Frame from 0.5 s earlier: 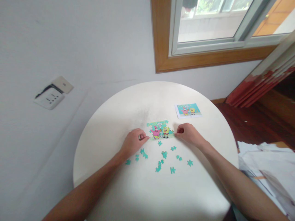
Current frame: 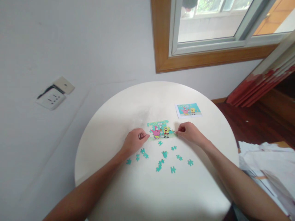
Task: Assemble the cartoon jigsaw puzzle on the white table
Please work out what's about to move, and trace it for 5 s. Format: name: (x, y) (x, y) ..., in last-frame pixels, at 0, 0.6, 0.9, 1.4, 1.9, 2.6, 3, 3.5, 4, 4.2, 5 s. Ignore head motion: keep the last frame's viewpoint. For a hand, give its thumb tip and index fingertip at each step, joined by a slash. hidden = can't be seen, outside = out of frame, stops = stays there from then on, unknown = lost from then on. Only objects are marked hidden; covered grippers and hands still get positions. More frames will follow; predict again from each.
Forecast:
teal jigsaw piece: (174, 148) (174, 148) (174, 148) (174, 148) (173, 149) (174, 148) (174, 148) (175, 148) (176, 150) (176, 149) (174, 131)
teal jigsaw piece: (190, 162) (190, 162) (190, 162) (189, 163) (185, 161) (180, 158) stops
teal jigsaw piece: (146, 155) (146, 155) (146, 155) (147, 155) hidden hidden hidden hidden hidden hidden (157, 154)
left hand: (148, 136)/(143, 139) (146, 137)/(145, 137) (128, 152)/(128, 148) (144, 177)/(147, 156) (164, 179)/(167, 154) (164, 177)/(172, 159) (165, 177)/(173, 162) (162, 170)/(167, 154) (160, 160)/(164, 147) (156, 144)/(161, 134) (161, 127)/(163, 125)
right hand: (177, 132)/(179, 134) (174, 133)/(175, 136) (170, 144)/(166, 148) (188, 173)/(190, 153) (179, 158)/(172, 146) (179, 148)/(176, 149) (179, 149)/(176, 149) (182, 149)/(177, 148) (182, 150)/(178, 151) (181, 151)/(177, 152) (169, 123)/(168, 120)

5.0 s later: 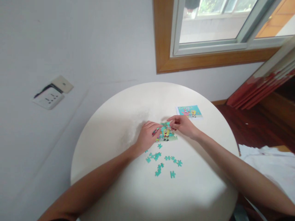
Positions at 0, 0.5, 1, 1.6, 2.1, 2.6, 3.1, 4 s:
teal jigsaw piece: (175, 133) (174, 123) (173, 128) (173, 127) (173, 126) (173, 125) (164, 135) (171, 129)
left hand: (161, 130)/(163, 128) (154, 127)/(157, 126) (159, 134)/(165, 132) (160, 135)/(165, 133) (157, 129)/(162, 129) (155, 127)/(159, 126) (164, 138)/(164, 134) (165, 142)/(170, 136)
right hand: (169, 126)/(168, 123) (175, 123)/(172, 123) (175, 127)/(172, 129) (173, 127)/(174, 129) (173, 125)/(175, 127) (173, 124)/(175, 126) (164, 134)/(166, 133) (172, 129)/(171, 131)

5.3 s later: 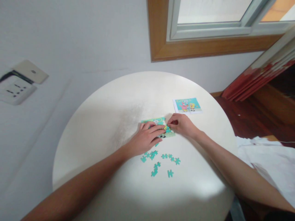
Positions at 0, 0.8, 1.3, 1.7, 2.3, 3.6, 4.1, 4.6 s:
teal jigsaw piece: (155, 152) (155, 152) (155, 152) (155, 152) (156, 154) (159, 156) (162, 158) (165, 157)
left hand: (162, 140)/(166, 132) (148, 120)/(152, 121) (154, 131)/(156, 128) (154, 158)/(159, 155) (157, 159)/(158, 155) (167, 162)/(166, 158) (164, 160)/(164, 160) (168, 159)/(170, 161)

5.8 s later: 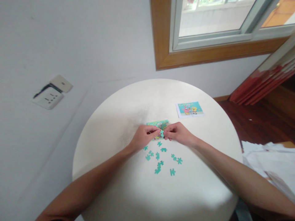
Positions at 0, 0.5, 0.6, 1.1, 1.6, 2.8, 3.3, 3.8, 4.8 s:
teal jigsaw piece: (162, 133) (162, 133) (162, 134) (167, 128) (167, 127) (167, 127) (168, 126) (168, 125) hidden
left hand: (160, 132)/(161, 133) (160, 136)/(160, 134) (159, 135)/(159, 133) (147, 129)/(148, 127) (148, 127)/(149, 125) (145, 127)/(151, 128) (141, 121)/(146, 122) (141, 120)/(145, 121) (142, 146)/(144, 146)
right hand: (164, 135)/(165, 139) (164, 135)/(166, 139) (163, 135)/(166, 139) (165, 127)/(168, 133) (166, 126)/(168, 133) (167, 125)/(169, 132) (168, 124)/(169, 131) (168, 124)/(171, 131) (176, 121)/(171, 122)

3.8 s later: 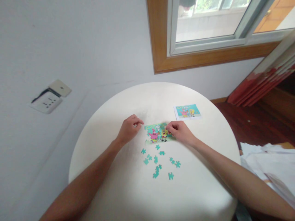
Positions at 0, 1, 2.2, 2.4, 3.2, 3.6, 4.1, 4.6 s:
teal jigsaw piece: (143, 151) (143, 151) (143, 151) (143, 151) (149, 147) (155, 144) (158, 140) (160, 133)
left hand: (139, 124)/(144, 125) (140, 150)/(142, 150) (137, 150)/(141, 150) (140, 152)/(144, 151) (147, 146)/(148, 149) (154, 143)/(156, 142) (157, 142)/(158, 140) (157, 137)/(156, 134)
right hand: (166, 127)/(170, 134) (174, 124)/(169, 125) (174, 124)/(169, 125) (174, 125)/(169, 125) (174, 124)/(170, 124) (171, 127)/(167, 128) (157, 143)/(160, 143) (161, 133)/(160, 134)

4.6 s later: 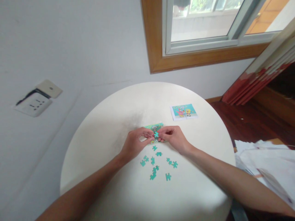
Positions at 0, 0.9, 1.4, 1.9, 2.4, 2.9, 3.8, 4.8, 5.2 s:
teal jigsaw piece: (156, 134) (161, 130) (173, 124) (170, 126) (166, 130) (172, 124) (169, 133) (170, 131) (169, 130)
left hand: (154, 138)/(153, 135) (153, 136)/(155, 135) (139, 125)/(141, 125) (141, 129)/(144, 129) (144, 130)/(146, 130) (143, 129)/(145, 130) (149, 134)/(152, 135) (150, 134)/(153, 136) (148, 133)/(152, 133)
right hand: (157, 135)/(157, 135) (162, 132)/(160, 128) (171, 125)/(173, 123) (171, 126)/(170, 126) (167, 130)/(166, 130) (173, 124)/(169, 124) (172, 134)/(170, 136) (172, 132)/(172, 132) (171, 129)/(170, 131)

